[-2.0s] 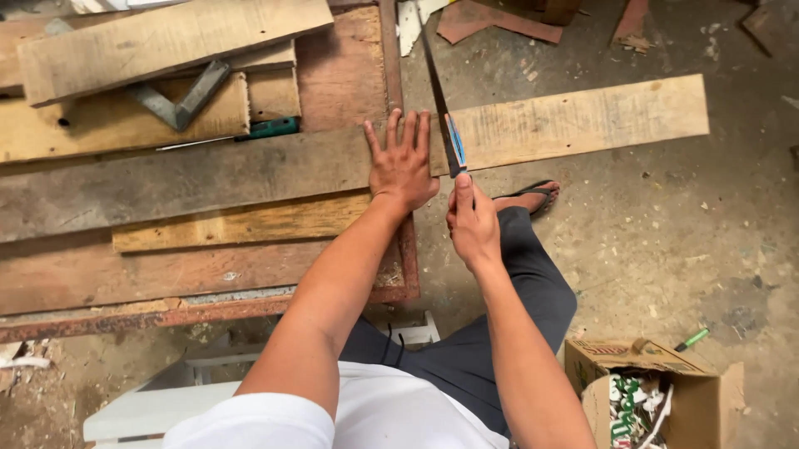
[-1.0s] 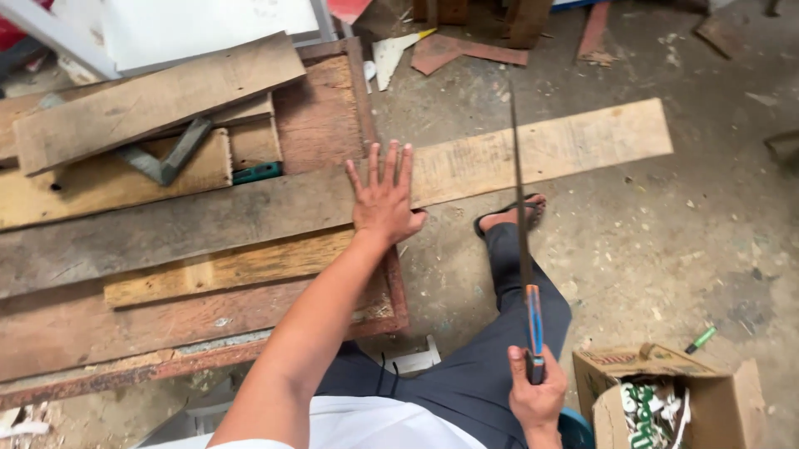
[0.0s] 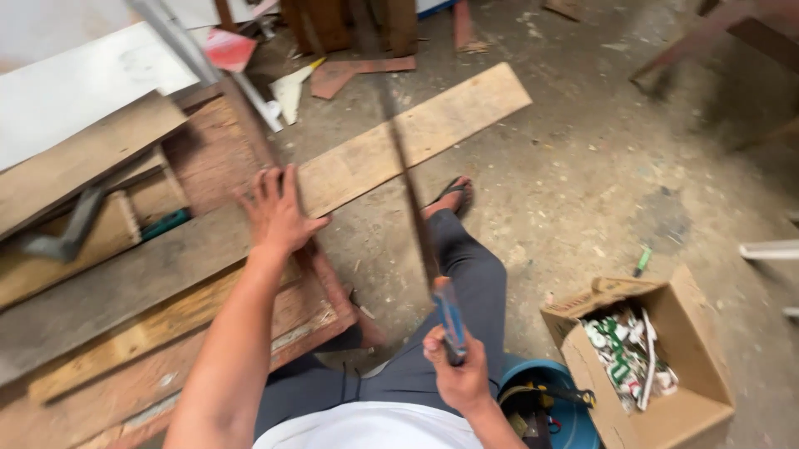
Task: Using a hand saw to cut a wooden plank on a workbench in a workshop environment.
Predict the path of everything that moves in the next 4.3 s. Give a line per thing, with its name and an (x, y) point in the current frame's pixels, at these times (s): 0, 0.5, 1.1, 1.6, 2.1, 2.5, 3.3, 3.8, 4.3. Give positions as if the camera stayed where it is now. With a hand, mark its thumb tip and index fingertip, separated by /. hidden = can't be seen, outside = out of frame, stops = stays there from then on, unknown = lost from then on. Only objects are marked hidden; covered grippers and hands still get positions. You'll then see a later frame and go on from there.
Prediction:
hand saw with blue handle: (422, 231) (374, 239) (357, 246) (366, 261) (325, 193) (328, 200) (366, 256) (339, 215) (352, 228)
right hand: (430, 340)/(431, 351) (420, 315)/(413, 347) (400, 313)/(399, 343) (417, 338)/(405, 358) (361, 250)/(359, 277) (362, 258)/(361, 281) (416, 333)/(418, 369) (381, 279)/(381, 306) (397, 297)/(393, 321)

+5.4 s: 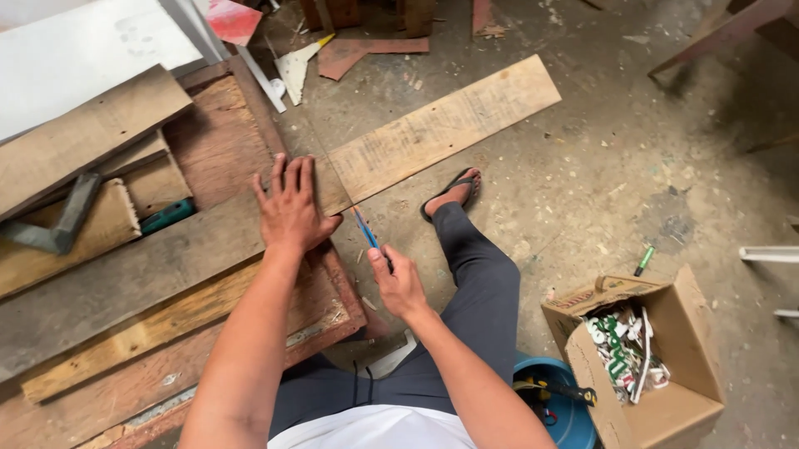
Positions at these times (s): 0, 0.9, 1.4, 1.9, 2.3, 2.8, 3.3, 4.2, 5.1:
hand saw with blue handle: (351, 203) (374, 242) (362, 204) (359, 182) (368, 213) (377, 205) (367, 237) (356, 218) (378, 252)
left hand: (337, 220)/(309, 160) (345, 221)/(308, 157) (342, 221)/(316, 160) (340, 225)/(310, 160) (341, 225)/(311, 160) (346, 224)/(312, 161) (346, 239)/(313, 179) (355, 232)/(320, 173) (354, 232)/(320, 174)
right hand: (373, 251)/(377, 275) (409, 308)/(416, 338) (381, 246)/(383, 273) (380, 235)/(394, 268) (398, 285)/(408, 310) (405, 306)/(395, 300) (410, 316)/(391, 311) (393, 288)/(383, 300) (425, 336)/(409, 345)

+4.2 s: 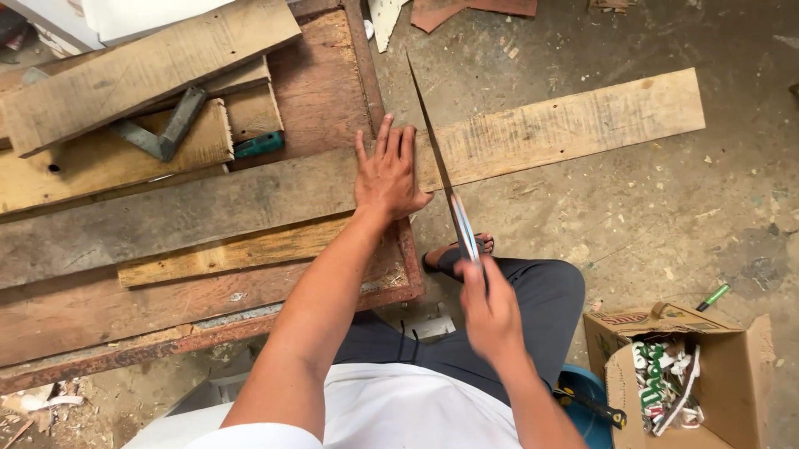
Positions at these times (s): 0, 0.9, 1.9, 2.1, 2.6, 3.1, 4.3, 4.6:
hand saw with blue handle: (448, 187) (458, 227) (435, 132) (432, 134) (435, 151) (450, 205) (438, 171) (436, 175)
left hand: (432, 199)/(412, 130) (432, 200)/(413, 132) (434, 198)/(412, 131) (435, 199)/(413, 131) (428, 197)/(413, 131) (429, 197)/(411, 131) outside outside
right hand: (473, 269)/(455, 277) (491, 325)/(468, 327) (457, 196)/(438, 219) (443, 204)/(434, 223) (457, 227)/(448, 260) (477, 284)/(468, 318) (446, 226)/(446, 255) (446, 229)/(454, 256)

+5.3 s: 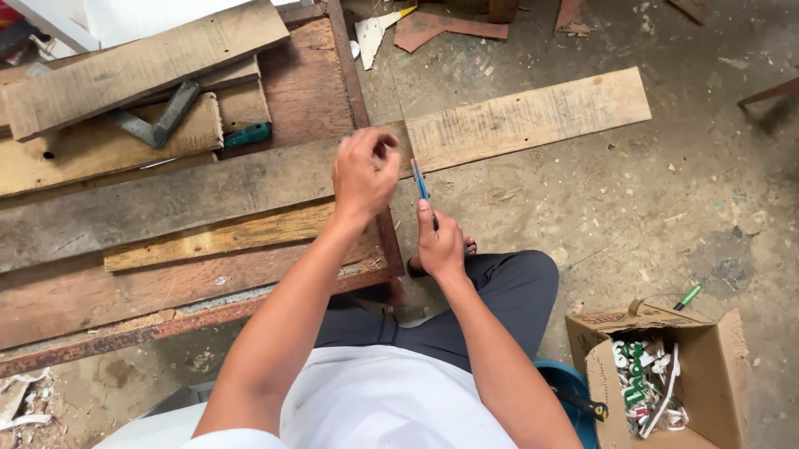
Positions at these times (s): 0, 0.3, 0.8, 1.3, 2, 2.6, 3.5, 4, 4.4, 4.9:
hand saw with blue handle: (412, 152) (412, 147) (412, 139) (424, 186) (403, 120) (418, 168) (412, 145) (415, 154) stops
left hand: (398, 161)/(401, 149) (395, 136)/(387, 125) (398, 132)/(389, 131) stops
right hand: (422, 204)/(426, 238) (424, 202)/(424, 242) (436, 199)/(421, 205) (452, 264)/(434, 269) (422, 175)/(411, 193) (440, 231)/(433, 261) (428, 204)/(426, 235) (434, 221)/(430, 251) (438, 210)/(425, 233) (441, 220)/(421, 220)

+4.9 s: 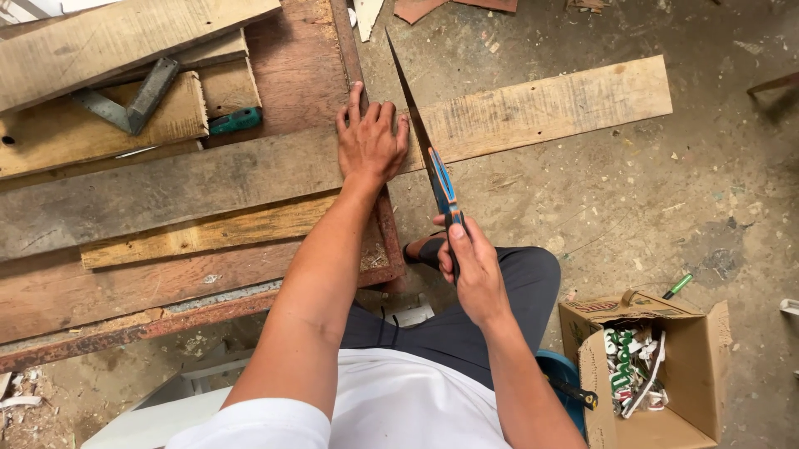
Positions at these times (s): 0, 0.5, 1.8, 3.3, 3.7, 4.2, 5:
hand saw with blue handle: (428, 152) (451, 225) (444, 226) (430, 182) (430, 169) (419, 128) (455, 234)
right hand: (455, 228)/(432, 225) (494, 333)/(465, 319) (476, 327)/(460, 344) (451, 259)/(446, 291) (451, 241)/(443, 275) (437, 194)/(434, 234) (495, 338)/(467, 331)

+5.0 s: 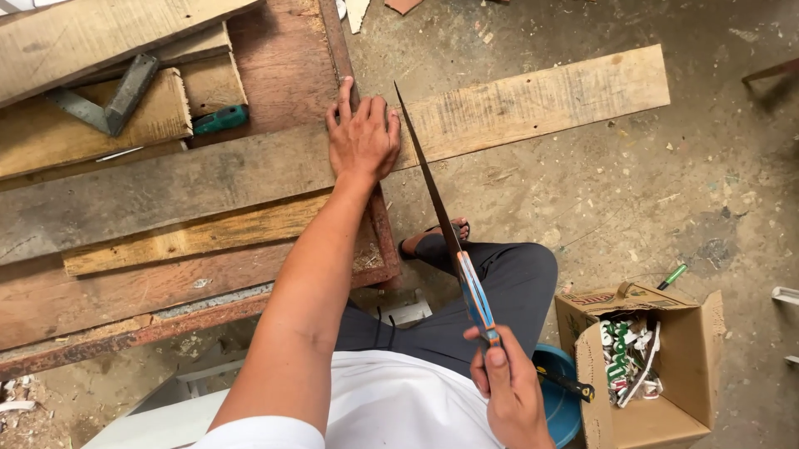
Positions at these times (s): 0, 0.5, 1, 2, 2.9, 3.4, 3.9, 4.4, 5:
hand saw with blue handle: (449, 234) (407, 105) (443, 242) (405, 119) (447, 244) (396, 99) (411, 133) (437, 209) (406, 121)
right hand: (492, 341)/(464, 333) (430, 162)/(416, 183) (477, 336)/(468, 370) (420, 184)/(443, 144) (468, 330)/(476, 288) (402, 150)/(417, 105) (432, 211)/(437, 170) (470, 303)/(473, 255) (424, 197)/(430, 155)

